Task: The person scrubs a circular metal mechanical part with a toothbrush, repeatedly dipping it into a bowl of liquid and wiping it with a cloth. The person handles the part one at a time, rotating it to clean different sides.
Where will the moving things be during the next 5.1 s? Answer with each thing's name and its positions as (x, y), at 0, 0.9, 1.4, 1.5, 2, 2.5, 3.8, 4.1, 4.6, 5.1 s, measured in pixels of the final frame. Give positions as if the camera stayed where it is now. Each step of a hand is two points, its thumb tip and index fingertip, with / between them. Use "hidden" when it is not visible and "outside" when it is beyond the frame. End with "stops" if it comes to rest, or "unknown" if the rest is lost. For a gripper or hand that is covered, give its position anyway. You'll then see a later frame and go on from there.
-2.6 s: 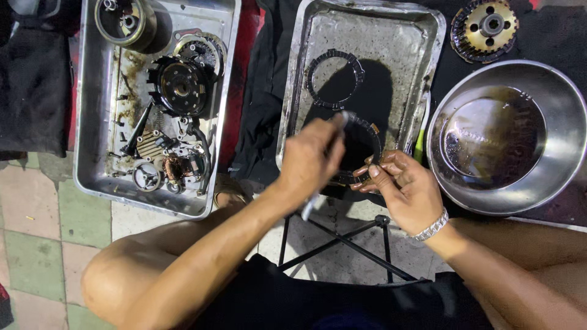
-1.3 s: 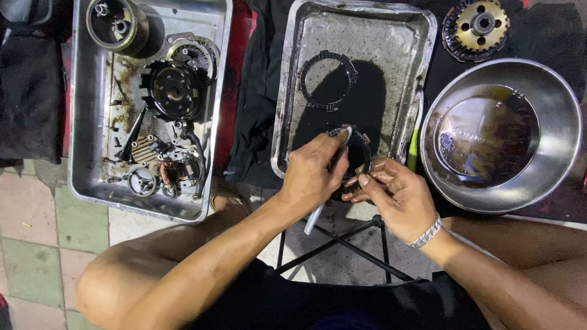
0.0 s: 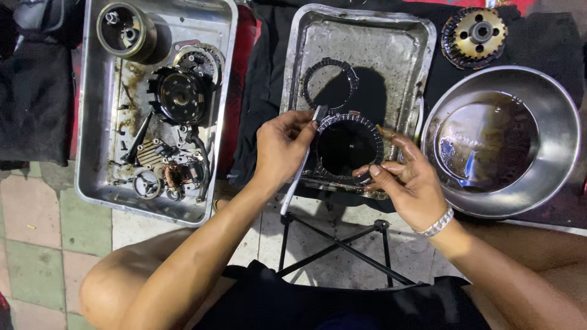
black clutch friction ring: (348, 147) (370, 153) (354, 157) (355, 155) (347, 160) (348, 159) (332, 155) (325, 181) (321, 184) (320, 186)
pale gray toothbrush: (302, 160) (307, 172) (325, 172) (325, 170) (318, 167) (322, 168) (292, 137) (296, 154) (298, 156) (299, 157)
left hand: (312, 126)/(311, 117) (317, 156)/(323, 148) (340, 157)/(349, 126) (339, 156)/(347, 127) (338, 149)/(340, 121) (341, 151)/(347, 123) (305, 134)/(311, 126) (317, 152)/(320, 140) (315, 154)/(319, 145) (316, 158)/(322, 148)
right hand: (374, 169)/(387, 136) (387, 151)/(394, 139) (374, 164)/(373, 150) (375, 165)/(375, 150) (369, 170)/(369, 158) (372, 167)/(371, 161) (370, 167)/(369, 173) (367, 170)/(361, 164) (361, 185)/(358, 173) (359, 185)/(360, 179)

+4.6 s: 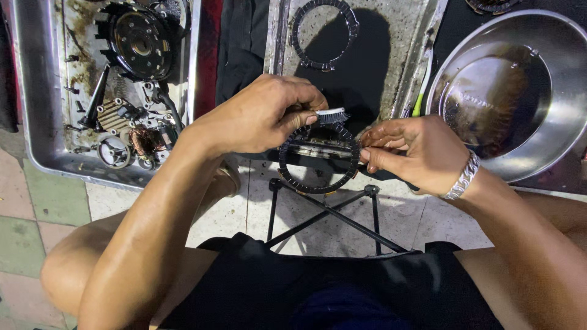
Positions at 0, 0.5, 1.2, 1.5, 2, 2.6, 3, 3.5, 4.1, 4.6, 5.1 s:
black clutch friction ring: (319, 156) (318, 158) (316, 161) (317, 161) (314, 163) (315, 166) (320, 141) (345, 120) (339, 134) (338, 135) (342, 122)
pale gray toothbrush: (292, 123) (293, 125) (293, 127) (294, 128) (295, 129) (296, 130) (289, 109) (301, 120) (316, 133) (316, 136) (306, 132)
left hand: (313, 121)/(318, 110) (314, 125)/(321, 113) (316, 127)/(321, 115) (318, 128)/(321, 116) (317, 129)/(322, 118) (318, 129)/(322, 118) (312, 105)/(314, 97) (315, 97)/(327, 63) (339, 114)/(353, 84) (339, 122)/(351, 88) (327, 102)/(331, 76)
right hand: (365, 157)/(362, 143) (363, 157)/(363, 149) (364, 160)/(360, 150) (362, 162)/(363, 152) (359, 164)/(361, 156) (361, 159)/(361, 159) (366, 147)/(364, 136) (376, 127)/(375, 122) (371, 143)/(372, 134) (370, 140)/(369, 133) (373, 136)/(373, 129)

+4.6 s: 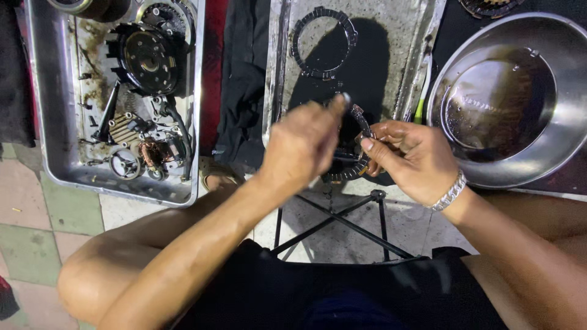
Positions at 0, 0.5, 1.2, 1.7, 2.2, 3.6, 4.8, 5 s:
black clutch friction ring: (336, 142) (340, 130) (343, 118) (345, 143) (344, 141) (351, 130) (343, 146) (342, 145)
pale gray toothbrush: (314, 145) (304, 141) (291, 130) (296, 123) (326, 154) (305, 137) (319, 152) (324, 155)
left hand: (335, 130)/(345, 98) (323, 112)/(326, 87) (302, 91)/(298, 80) (316, 105)/(318, 89) (341, 135)/(353, 105) (323, 111)/(324, 92) (335, 127)/(339, 107) (343, 133)/(347, 112)
right hand: (367, 147)/(366, 139) (370, 143)/(370, 136) (372, 142)/(377, 113) (374, 135)/(354, 138) (363, 141)/(363, 135) (379, 129)/(370, 114) (364, 140)/(361, 127) (363, 139)/(361, 124)

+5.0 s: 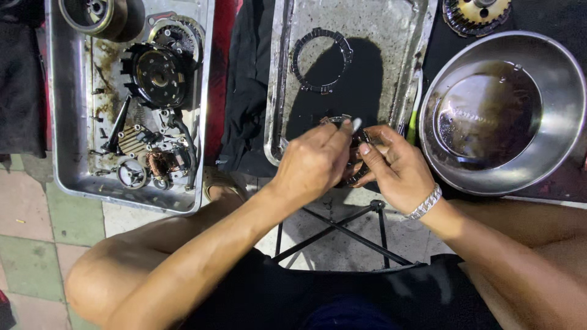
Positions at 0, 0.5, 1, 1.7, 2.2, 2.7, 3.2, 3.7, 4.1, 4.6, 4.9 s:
black clutch friction ring: (343, 150) (348, 141) (345, 126) (344, 136) (341, 135) (494, 96) (510, 113) (498, 110) (477, 129) (509, 117) (476, 109)
pale gray toothbrush: (326, 159) (296, 149) (294, 145) (315, 147) (297, 139) (310, 135) (308, 145) (303, 142) (307, 159) (379, 167) (418, 163)
left hand: (343, 139)/(347, 119) (311, 115)/(312, 107) (304, 104)/(302, 99) (336, 123)/(340, 104) (320, 108)/(319, 103) (329, 116)/(330, 100) (330, 121)/(334, 106) (325, 122)/(328, 104) (328, 140)/(331, 124) (408, 135)/(403, 123) (447, 128)/(437, 116)
right hand: (363, 145)/(361, 131) (377, 138)/(371, 128) (378, 139)/(366, 139) (361, 151)/(356, 150) (363, 151)/(359, 148) (502, 116)/(501, 121) (486, 135)/(500, 126) (468, 143)/(476, 130) (451, 157)/(465, 150) (536, 125)/(534, 125) (501, 135)/(513, 128)

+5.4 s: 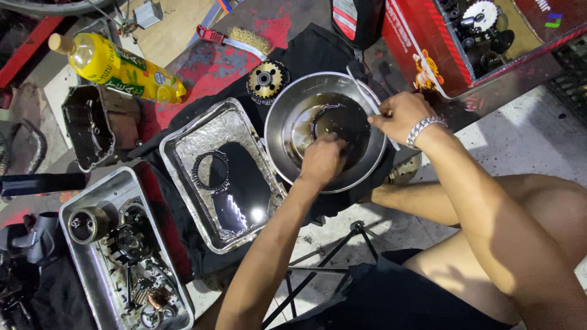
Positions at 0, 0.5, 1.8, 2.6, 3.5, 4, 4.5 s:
black clutch friction ring: (334, 126) (330, 132) (324, 129) (308, 124) (302, 128) (308, 131) (310, 135)
pale gray toothbrush: (373, 108) (358, 104) (353, 112) (354, 110) (353, 111) stops
left hand: (341, 159)/(343, 144) (349, 147)/(342, 141) (336, 150)/(336, 138) (292, 124)/(297, 121) (288, 134)/(281, 129) (280, 136)/(282, 132) (281, 139)/(281, 134)
right hand: (369, 121)/(380, 111) (360, 122)/(370, 116) (352, 128)/(362, 122) stops

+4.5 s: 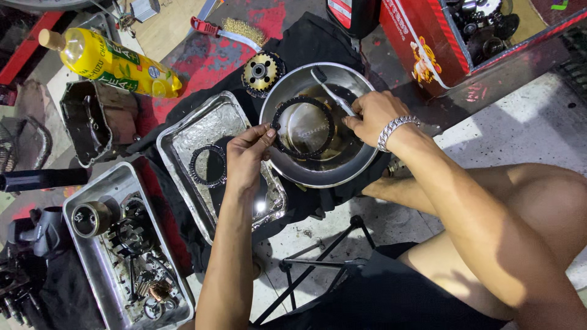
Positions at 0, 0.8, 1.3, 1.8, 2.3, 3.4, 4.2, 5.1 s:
black clutch friction ring: (304, 128) (299, 142) (288, 145) (287, 151) (285, 152) (285, 153) (282, 152) (289, 165)
pale gray toothbrush: (343, 105) (330, 103) (320, 112) (318, 121) (320, 124) (320, 127) (320, 129) (317, 124)
left hand: (273, 133)/(274, 128) (272, 136)/(274, 131) (270, 124)/(273, 118) (273, 126)/(278, 122) (273, 128)/(278, 123) (272, 129)/(277, 125) (267, 130)/(272, 123) (280, 141)/(287, 137)
right hand: (346, 121)/(355, 113) (330, 124)/(326, 115) (324, 136)/(325, 128) (320, 141)/(329, 142) (318, 141)/(325, 146) (317, 144)/(331, 147) (316, 151)/(323, 144) (314, 145)/(322, 138)

